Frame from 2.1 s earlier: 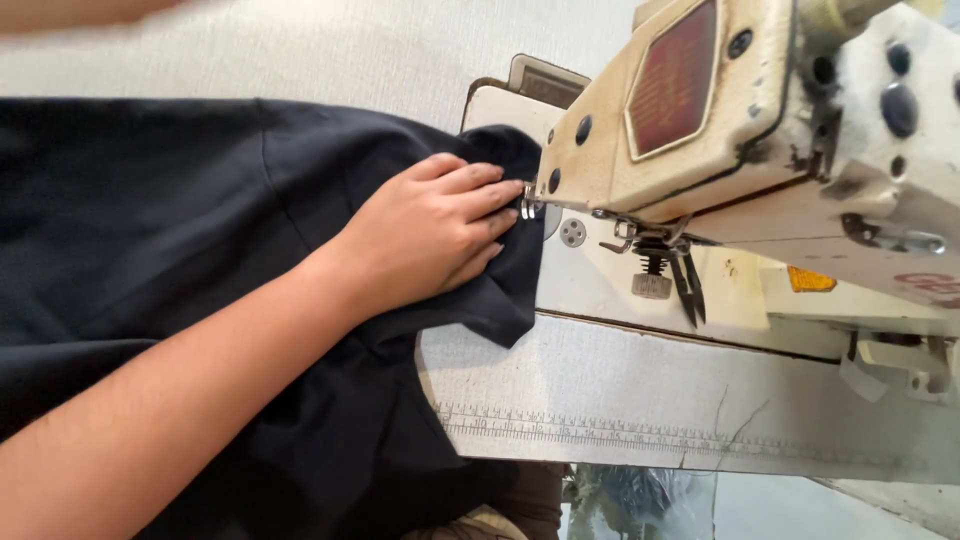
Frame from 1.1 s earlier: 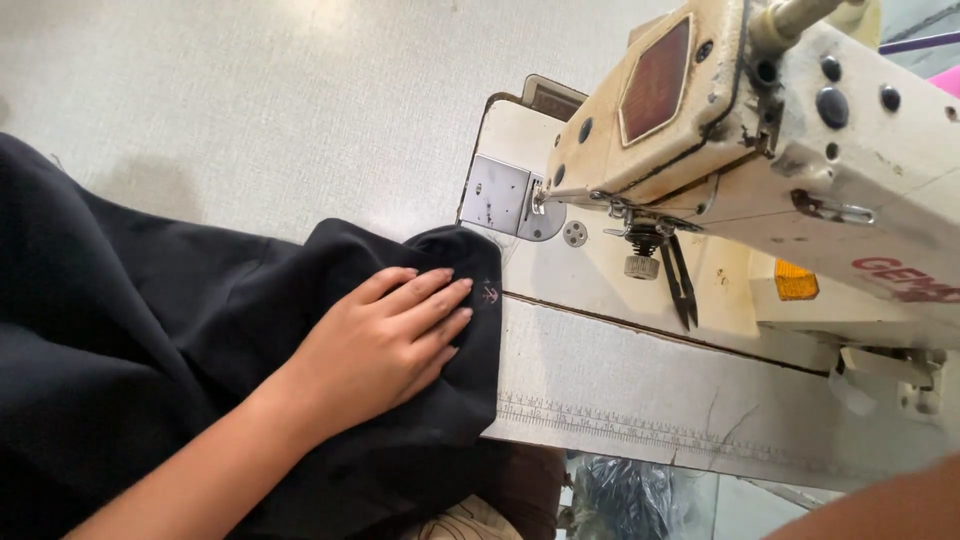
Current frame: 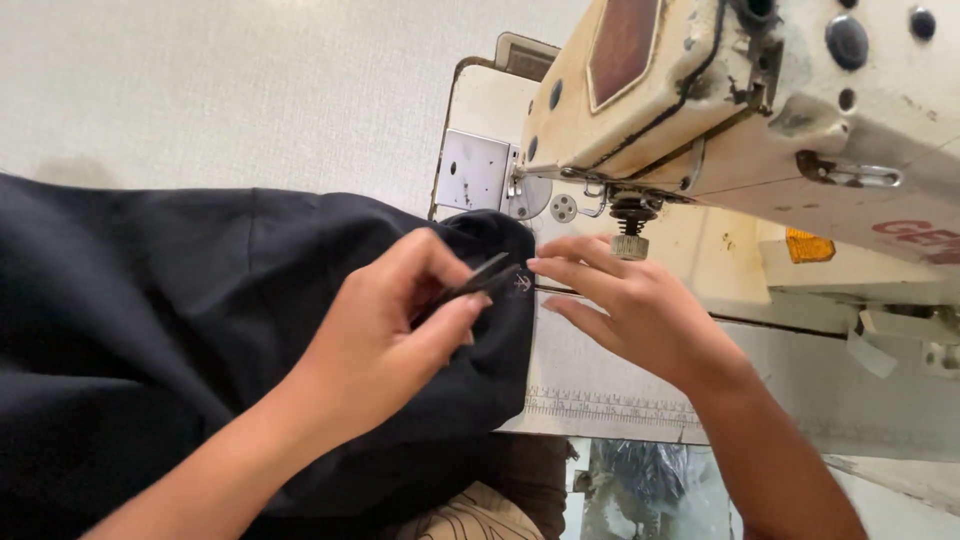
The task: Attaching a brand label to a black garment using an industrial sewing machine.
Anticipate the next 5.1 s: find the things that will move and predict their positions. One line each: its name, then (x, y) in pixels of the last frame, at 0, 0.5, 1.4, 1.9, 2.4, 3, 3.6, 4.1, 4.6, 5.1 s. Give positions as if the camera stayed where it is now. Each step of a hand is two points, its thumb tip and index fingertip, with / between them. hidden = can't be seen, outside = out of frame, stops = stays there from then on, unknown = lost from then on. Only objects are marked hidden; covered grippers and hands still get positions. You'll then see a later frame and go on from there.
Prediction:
black garment: (247, 337) (261, 318) (257, 313) (257, 311) (254, 309) (250, 325) (245, 342) (235, 339) (239, 334) (253, 306)
black thread snips: (468, 285) (499, 274) (502, 273) (494, 261) (504, 253) (615, 317) (597, 349) stops
left hand: (476, 299)/(458, 305) (484, 297)/(469, 288) (478, 290)/(467, 297) (483, 285)/(461, 278) (494, 275)/(470, 275) (570, 319)/(572, 319) (490, 277)/(480, 267) (491, 276)/(482, 270) (487, 269)/(470, 263) (470, 198)/(471, 177)
right hand: (552, 300)/(536, 269) (529, 273)/(521, 241) (523, 286)/(555, 261) (530, 252)/(530, 229) (532, 249)/(522, 243) (603, 221)/(609, 221) (508, 192)/(527, 183) (523, 215)/(497, 206) (550, 233)/(488, 228) (554, 237)/(521, 209)

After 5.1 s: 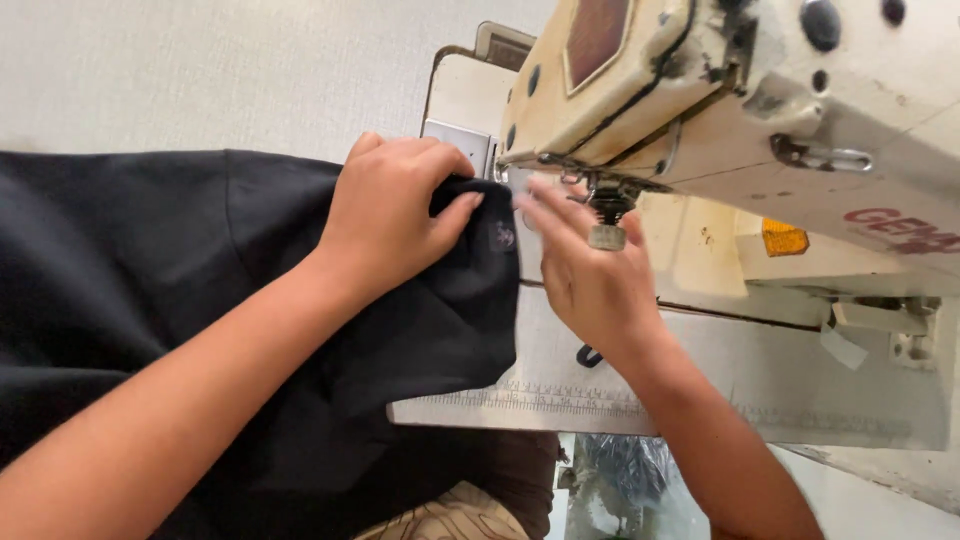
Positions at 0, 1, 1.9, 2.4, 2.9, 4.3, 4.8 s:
black garment: (247, 307) (287, 258) (266, 254) (266, 248) (269, 249) (268, 255) (274, 249)
left hand: (469, 197)/(470, 176) (486, 134)/(496, 119) (473, 233)/(470, 219) (470, 234)/(485, 200) (469, 232)/(482, 198) (476, 216)/(472, 201) (478, 210)/(474, 198)
right hand: (554, 237)/(521, 208) (488, 264)/(507, 212) (490, 263)/(508, 210) (488, 257)/(508, 205) (490, 252)/(508, 205) (870, 389)/(875, 381) unknown

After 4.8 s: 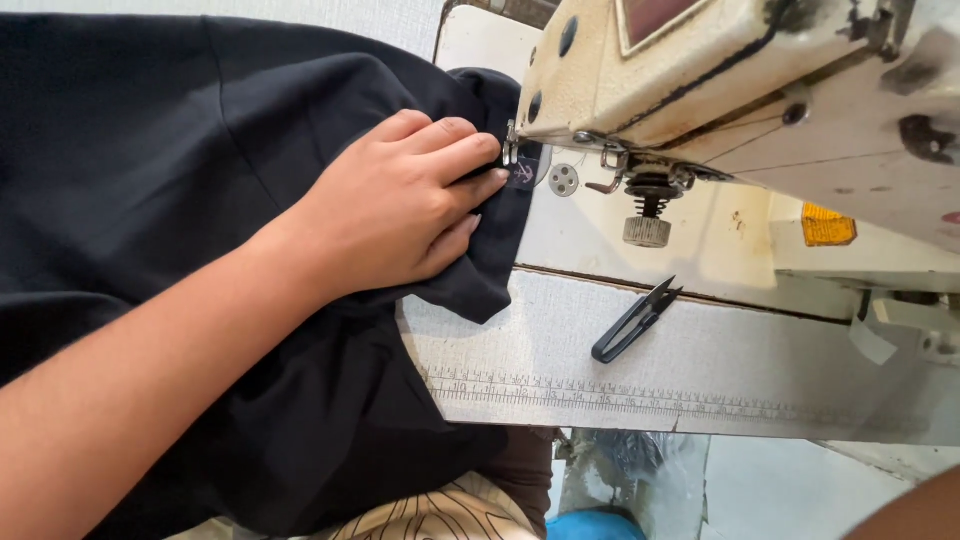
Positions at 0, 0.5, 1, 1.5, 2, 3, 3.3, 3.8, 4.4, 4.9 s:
black garment: (255, 240) (259, 235) (259, 237) (260, 237) (260, 237) (241, 233) (245, 225) (245, 226) (239, 229) (236, 233)
sewing machine reverse lever: (910, 314) (910, 314) (901, 309) (852, 305) (921, 305) (921, 305) (921, 305) (921, 305) (921, 305) (906, 308)
left hand: (490, 199)/(486, 183) (478, 212)/(509, 188) (478, 214)/(509, 191) (483, 212)/(508, 184) (484, 215)/(513, 187) (480, 236)/(488, 176) (480, 230)/(488, 171) (482, 223)/(492, 164) (479, 215)/(490, 156) (480, 212)/(492, 154)

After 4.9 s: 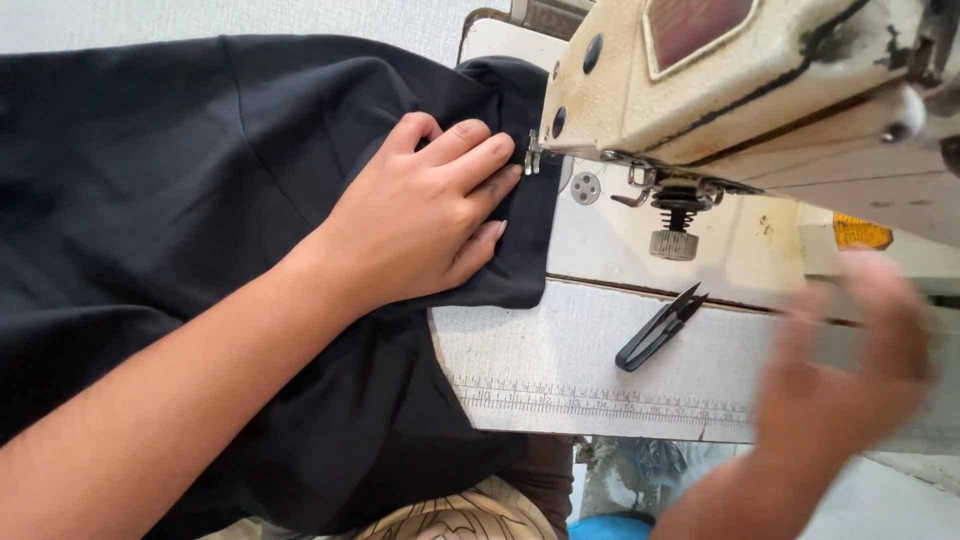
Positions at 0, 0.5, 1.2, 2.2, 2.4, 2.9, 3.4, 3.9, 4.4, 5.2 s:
black garment: (270, 252) (280, 250) (264, 257) (170, 329) (134, 353) (96, 405) (108, 371) (114, 357) (129, 347) (140, 337)
black thread snips: (660, 328) (660, 328) (660, 328) (660, 328) (660, 328) (549, 404) (423, 226) (443, 245) (453, 248) (443, 253)
left hand: (500, 225)/(511, 168) (501, 220)/(514, 164) (494, 228)/(508, 172) (436, 277)/(446, 218) (403, 350)/(407, 289) (472, 471)/(456, 367) (407, 267)/(428, 208) (425, 267)/(412, 277) (437, 274)/(417, 287) (430, 270)/(428, 272)
right hand: (800, 284)/(835, 267) (898, 348)/(923, 314) (949, 360)/(948, 362) (920, 346)/(922, 369) (803, 297)/(810, 332) (542, 413)/(556, 393) (471, 277)/(458, 214) (476, 244)/(463, 230) (480, 233)/(481, 234) (466, 231)/(466, 231)

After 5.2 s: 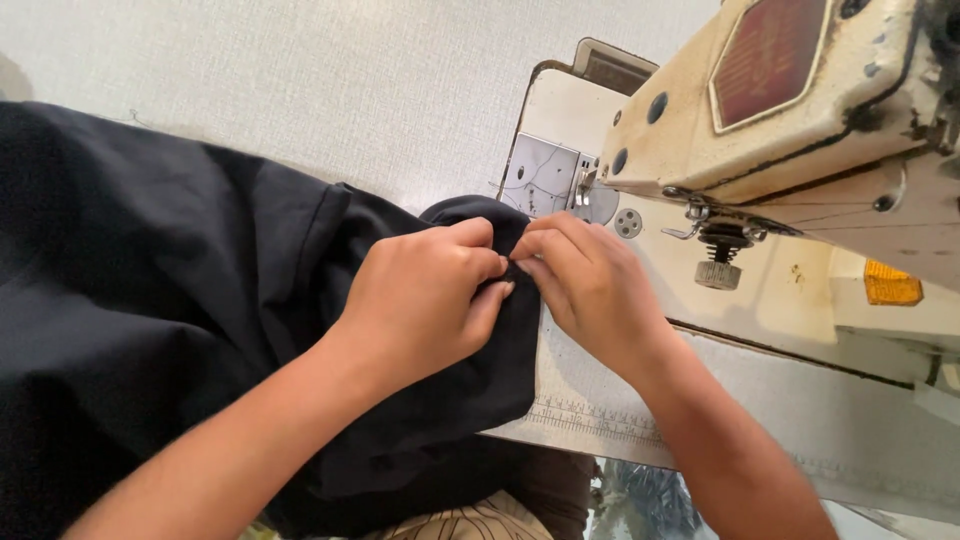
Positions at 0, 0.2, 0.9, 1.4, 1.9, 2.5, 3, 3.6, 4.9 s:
black garment: (247, 315) (244, 311) (261, 298) (263, 306) (250, 332) (276, 331) (296, 328) (299, 324) (276, 341)
black thread snips: (504, 270) (504, 268) (510, 224) (500, 200) (515, 442) hidden hidden (565, 385) (540, 379)
left hand: (491, 284)/(487, 286) (487, 279)/(477, 274) (491, 241)/(478, 235) (504, 214)/(469, 208) (512, 383)/(481, 397) (506, 375)/(507, 382) (534, 367)/(507, 383) (541, 375)/(501, 390) (525, 396)/(526, 358)
right hand: (524, 253)/(524, 253) (545, 237)/(534, 231) (536, 208)/(528, 207) (583, 236)/(575, 226) (551, 364)/(524, 307) (536, 385)/(549, 334) (543, 382)/(558, 334) (604, 370)/(605, 354) (574, 378)/(570, 377)

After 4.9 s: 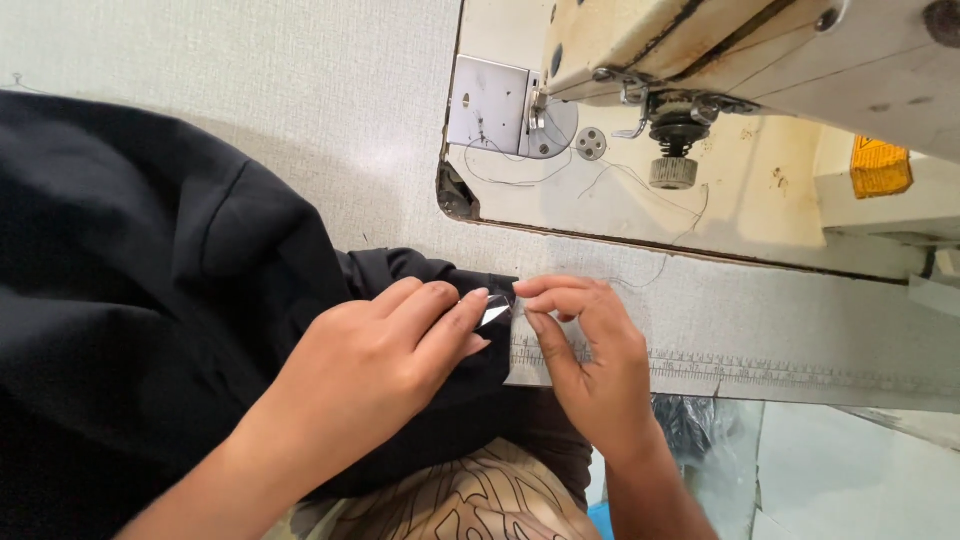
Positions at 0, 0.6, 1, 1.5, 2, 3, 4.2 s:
black garment: (195, 307) (200, 309) (207, 308) (209, 311) (205, 311) (131, 391) (8, 461)
black thread snips: (483, 312) (498, 316) (489, 299) (506, 297) (521, 295) (643, 324) (643, 324)
left hand: (480, 335)/(476, 296) (489, 323)/(460, 345) (482, 317)/(472, 295) (496, 304)/(472, 311) (474, 303)/(465, 333) (491, 403)/(509, 342) (385, 371)/(373, 365)
right hand: (534, 312)/(529, 311) (537, 308)/(530, 308) (604, 284)/(606, 265) (538, 289)/(527, 285) (575, 278)/(562, 273) (560, 138)/(557, 123) (497, 368)/(463, 314)

